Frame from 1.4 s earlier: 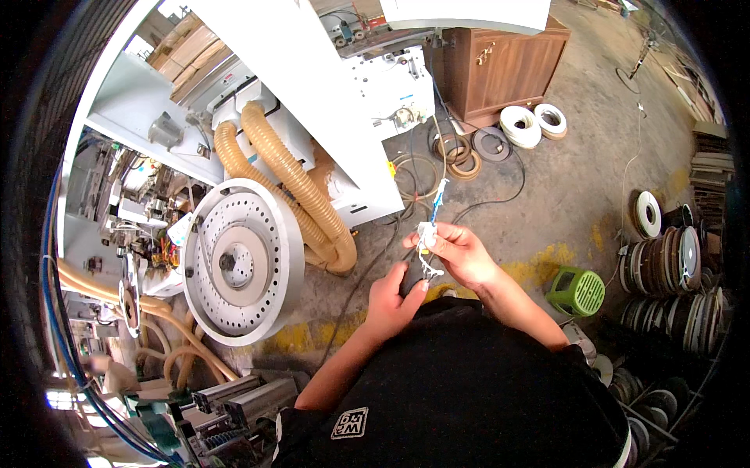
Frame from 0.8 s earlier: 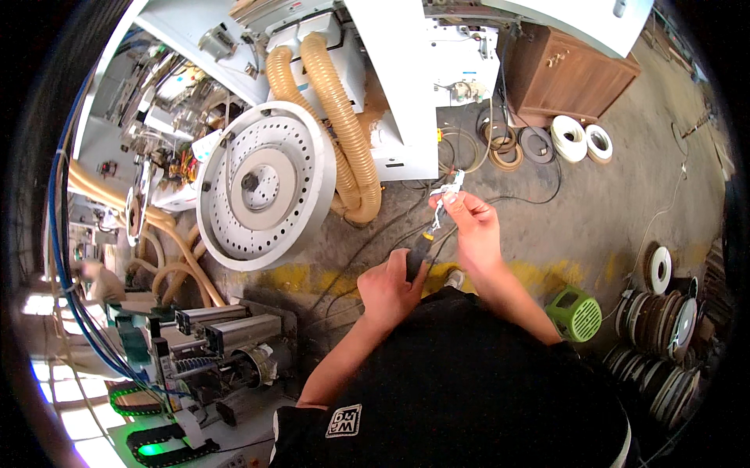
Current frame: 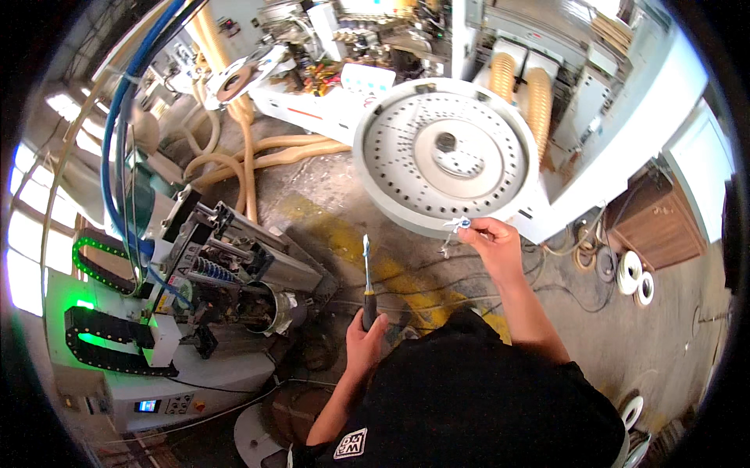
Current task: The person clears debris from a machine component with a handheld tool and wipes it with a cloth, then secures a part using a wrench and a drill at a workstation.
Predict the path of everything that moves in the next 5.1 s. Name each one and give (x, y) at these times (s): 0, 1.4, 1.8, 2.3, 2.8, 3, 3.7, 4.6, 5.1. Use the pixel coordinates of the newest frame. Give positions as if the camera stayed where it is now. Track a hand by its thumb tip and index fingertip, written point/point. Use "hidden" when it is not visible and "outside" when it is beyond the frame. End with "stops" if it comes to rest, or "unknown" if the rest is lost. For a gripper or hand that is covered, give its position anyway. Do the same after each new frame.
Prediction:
black-handled screwdriver: (369, 290) (287, 142) (293, 117) (319, 93) (345, 105) (341, 112) (342, 119) (334, 95) (341, 114)
small white cloth: (458, 227) (307, 117) hidden hidden hidden hidden hidden hidden hidden
hammer with yellow and black handle: hidden hidden hidden hidden hidden hidden hidden (303, 74) (317, 93)
left hand: (384, 315)/(381, 314) (288, 149)/(285, 153) (292, 121)/(291, 123) (320, 94)/(316, 97) (306, 81)/(308, 82) (299, 79)/(300, 81) (314, 105)/(315, 107) (299, 81)/(299, 79) (301, 97)/(306, 93)
right hand: (463, 231)/(463, 225) (312, 116)/(313, 117) (331, 13)/(330, 14) (324, 83)/(328, 87) (337, 105)/(337, 110) (332, 111)/(333, 117) (332, 117)/(335, 125) (323, 95)/(324, 100) (332, 114)/(334, 122)

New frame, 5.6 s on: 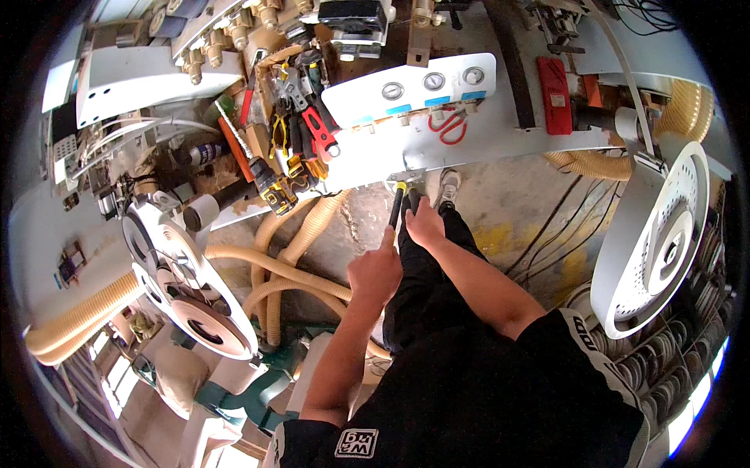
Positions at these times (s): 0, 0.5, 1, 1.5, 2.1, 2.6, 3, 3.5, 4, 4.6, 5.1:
hammer with yellow and black handle: (395, 211) (394, 190) (395, 205) (392, 181) (399, 188) (399, 188) (401, 198) (394, 189) (394, 176) (407, 190) (405, 184)
left hand: (393, 248)/(387, 227) (391, 231)/(386, 211) (387, 222)/(383, 210) (387, 211)/(383, 197) (394, 219)/(389, 203) (393, 220)/(389, 203) (393, 225)/(390, 208) (390, 218)/(386, 202) (388, 202)/(393, 195) (401, 222)/(398, 207) (401, 215)/(398, 202)
right hand: (409, 213)/(423, 206) (401, 210)/(412, 207) (410, 199)/(411, 206) (415, 196)/(410, 202) (418, 194)/(409, 202) (414, 189)/(407, 196) (417, 190)/(411, 200) (418, 191)/(411, 200) (416, 190)/(413, 204) (426, 194)/(419, 206) (432, 194)/(425, 202)

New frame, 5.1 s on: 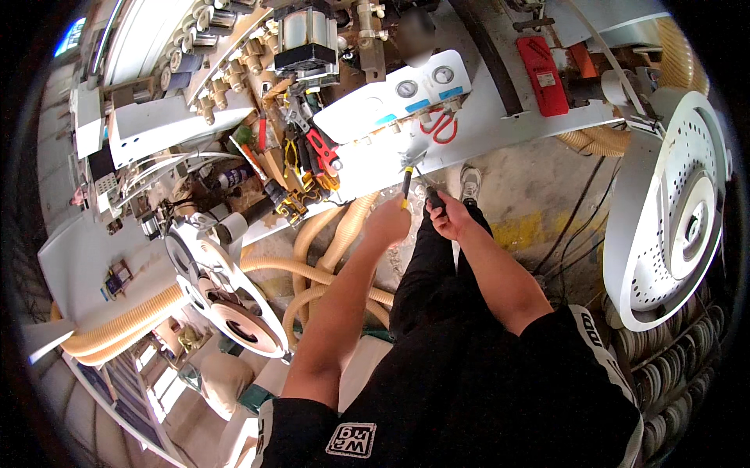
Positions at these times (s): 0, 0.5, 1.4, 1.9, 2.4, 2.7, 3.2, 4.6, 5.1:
black-handled screwdriver: (429, 188) (443, 199) (468, 196) (375, 180) hidden hidden hidden hidden hidden
hammer with yellow and black handle: (405, 186) (396, 200) (365, 279) (374, 300) (348, 274) (345, 261) (370, 257) (391, 159) (391, 159)
adjustable wrench with red handle: (312, 136) (312, 136) (312, 136) (312, 136) (312, 136) (321, 128) (328, 130) (411, 268) (410, 284)
left hand: (403, 215)/(403, 203) (392, 225)/(391, 212) (366, 297)/(361, 290) (383, 314)/(391, 320) (366, 294)/(372, 301) (374, 294)/(372, 290) (391, 296)/(385, 288) (428, 265)/(429, 275) (430, 283)/(429, 290)
right hand: (439, 192)/(432, 201) (455, 202)/(449, 215) (481, 204)/(476, 218) (388, 194)/(394, 194) (311, 143)/(321, 128) (321, 123)/(333, 118) (324, 121)/(335, 113) (442, 270)/(438, 239) (436, 278)/(441, 252)

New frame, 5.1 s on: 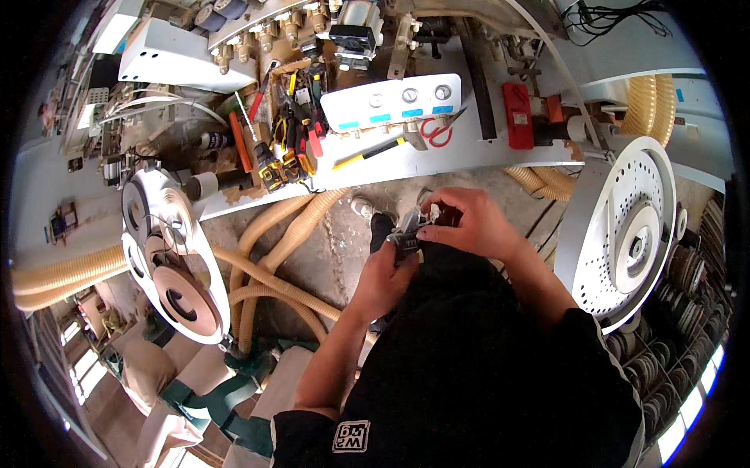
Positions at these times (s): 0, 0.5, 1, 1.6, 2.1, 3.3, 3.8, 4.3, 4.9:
adjustable wrench with red handle: (398, 245) (408, 253) (407, 257) (408, 279) (412, 275) (407, 283) (402, 269) (410, 281) (414, 284)
left hand: (414, 249)/(408, 261) (423, 261)/(412, 269) (418, 267)/(406, 273) (428, 293)/(404, 287) (433, 290)/(407, 284) (427, 294)/(403, 288) (419, 278)/(398, 279) (420, 296)/(413, 298) (417, 288)/(415, 306)
right hand: (426, 238)/(432, 216) (438, 240)/(442, 229) (453, 243)/(451, 230) (448, 264)/(455, 259) (454, 246)/(454, 249) (456, 280)/(454, 275) (487, 256)/(492, 255) (445, 282)/(443, 268) (440, 285)/(446, 277)

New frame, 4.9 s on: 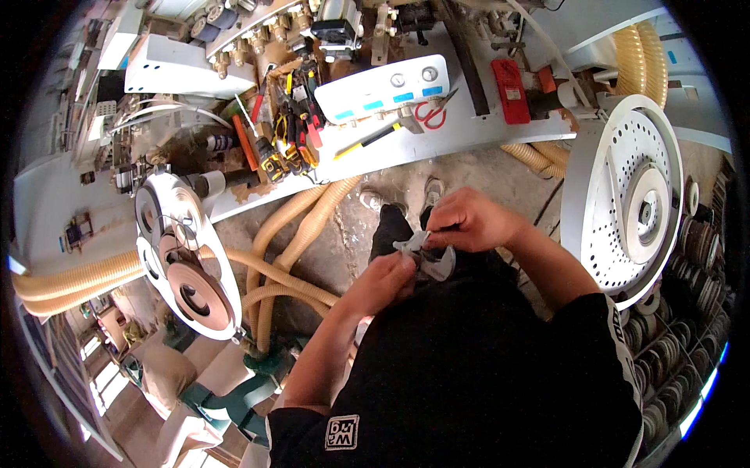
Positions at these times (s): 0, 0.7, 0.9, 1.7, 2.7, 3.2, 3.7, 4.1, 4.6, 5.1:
adjustable wrench with red handle: (407, 252) (408, 247) (376, 241) (368, 245) (377, 235) (384, 241) (385, 232) (402, 224) (445, 233) (489, 247)
left hand: (412, 257)/(413, 277) (412, 254)/(414, 270) (364, 235)/(371, 253) (383, 246)/(376, 258) (391, 243)/(380, 245) (394, 244)/(384, 253) (397, 240)/(389, 246) (415, 237)/(399, 244) (453, 247)/(438, 250) (494, 256)/(480, 266)
right hand: (432, 249)/(438, 241) (432, 239)/(440, 238) (439, 242)/(442, 242) (384, 223)/(392, 211) (397, 218)/(395, 209) (402, 218)/(398, 212) (408, 212)/(406, 209) (435, 210)/(434, 202) (519, 216)/(509, 217) (539, 260)/(525, 260)

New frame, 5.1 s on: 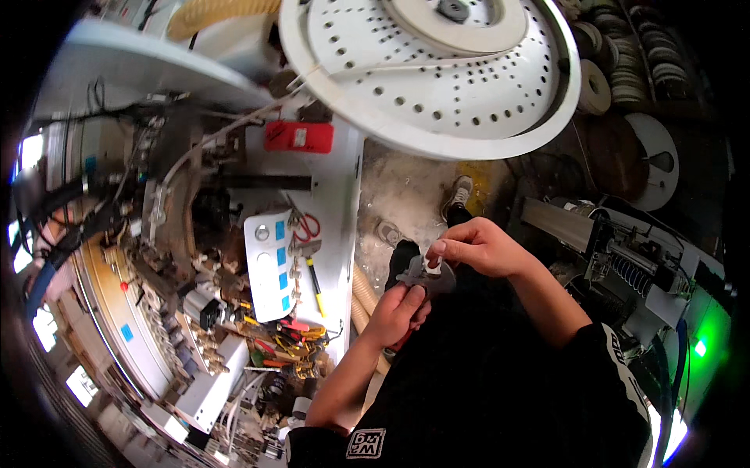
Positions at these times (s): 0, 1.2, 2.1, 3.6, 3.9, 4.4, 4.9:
adjustable wrench with red handle: (411, 284) (633, 116) (687, 157) hidden hidden hidden hidden
left hand: (420, 287)/(428, 296) (645, 129)/(631, 131) (690, 164)/(683, 158) (690, 263)/(691, 268) stops
right hand: (438, 254)/(435, 261) (670, 126)/(666, 124) (695, 192)/(692, 193) (636, 130)/(628, 126) (639, 136)/(632, 131) stops

